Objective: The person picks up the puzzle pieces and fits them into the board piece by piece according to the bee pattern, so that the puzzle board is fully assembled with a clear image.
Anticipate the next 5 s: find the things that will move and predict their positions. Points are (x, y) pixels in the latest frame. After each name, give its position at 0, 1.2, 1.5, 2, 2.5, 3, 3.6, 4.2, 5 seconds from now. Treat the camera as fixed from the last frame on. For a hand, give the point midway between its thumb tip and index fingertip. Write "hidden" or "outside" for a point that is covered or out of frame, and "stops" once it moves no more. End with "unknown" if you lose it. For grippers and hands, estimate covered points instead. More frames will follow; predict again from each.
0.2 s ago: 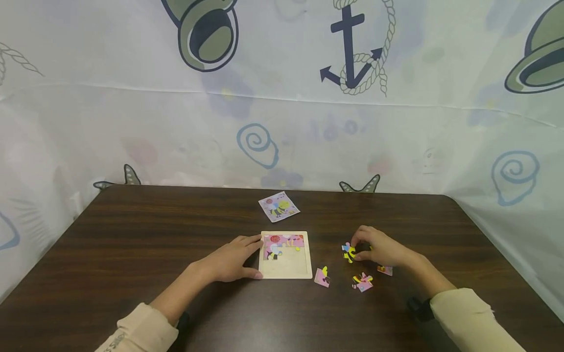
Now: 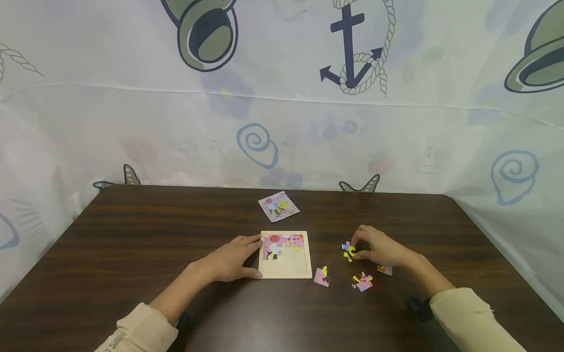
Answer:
blue, yellow and black bee-wing puzzle piece: (349, 251) (337, 242) (323, 241) (299, 250) (287, 252) stops
right hand: (345, 252) (334, 244) (321, 243) (296, 249) (285, 252) (282, 253) stops

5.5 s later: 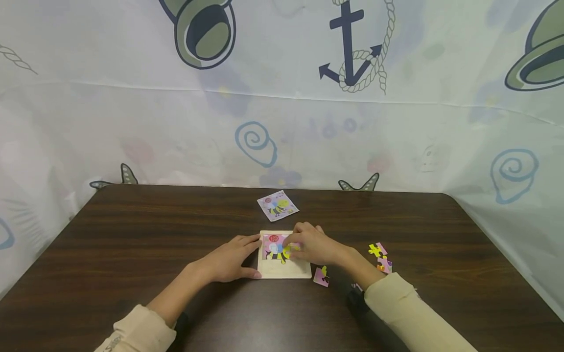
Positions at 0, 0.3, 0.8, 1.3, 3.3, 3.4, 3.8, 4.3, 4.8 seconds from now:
yellow and pink bee-face puzzle piece: (377, 250) (377, 250) (377, 250) hidden (376, 249) (377, 249) (374, 247) (372, 244) (370, 242)
right hand: (280, 254) (280, 254) (292, 244) (332, 239) (373, 248) (372, 248) (371, 247) (371, 246) (366, 244)

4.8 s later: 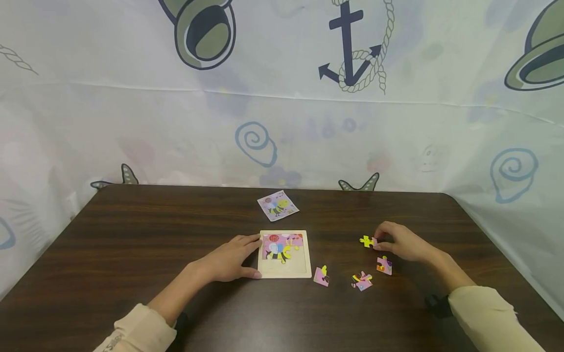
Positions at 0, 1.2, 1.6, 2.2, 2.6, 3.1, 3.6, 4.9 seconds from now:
yellow and pink bee-face puzzle piece: (369, 242) (302, 252) (295, 252) stops
right hand: (366, 244) (301, 251) (295, 252) (294, 255) (294, 255) (290, 253) (290, 254) (319, 279)

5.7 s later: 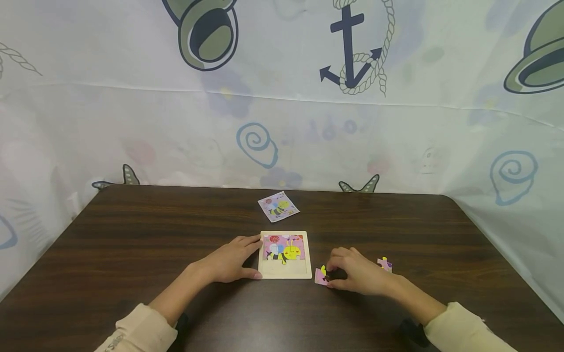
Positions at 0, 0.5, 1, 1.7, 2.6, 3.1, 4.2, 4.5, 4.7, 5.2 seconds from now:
pink corner puzzle piece with striped bee tail: (323, 277) (323, 276) (307, 265) (276, 265) (269, 264) stops
right hand: (320, 281) (322, 279) (306, 268) (274, 267) (267, 267) (264, 266) (312, 261) (332, 263) (343, 266) (356, 282)

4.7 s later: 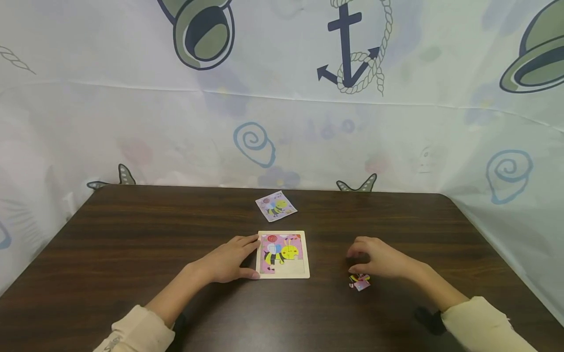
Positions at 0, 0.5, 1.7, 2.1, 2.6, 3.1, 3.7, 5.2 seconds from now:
pink edge puzzle piece with bee belly and legs: (360, 282) (360, 281) (358, 281) (357, 278) (354, 276) (332, 263) (296, 263) (281, 266)
right hand: (341, 265) (354, 281) (352, 279) (352, 280) (349, 278) (330, 266) (293, 265) (275, 267)

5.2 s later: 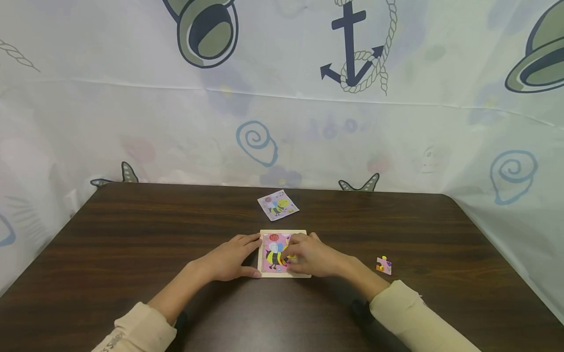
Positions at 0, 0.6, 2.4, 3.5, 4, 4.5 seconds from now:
pink corner puzzle piece with orange patch: (384, 265) (384, 265) (385, 264) (376, 260) (341, 255) hidden
right hand: (277, 266) (285, 262) (378, 268) (371, 264) (338, 259) unknown

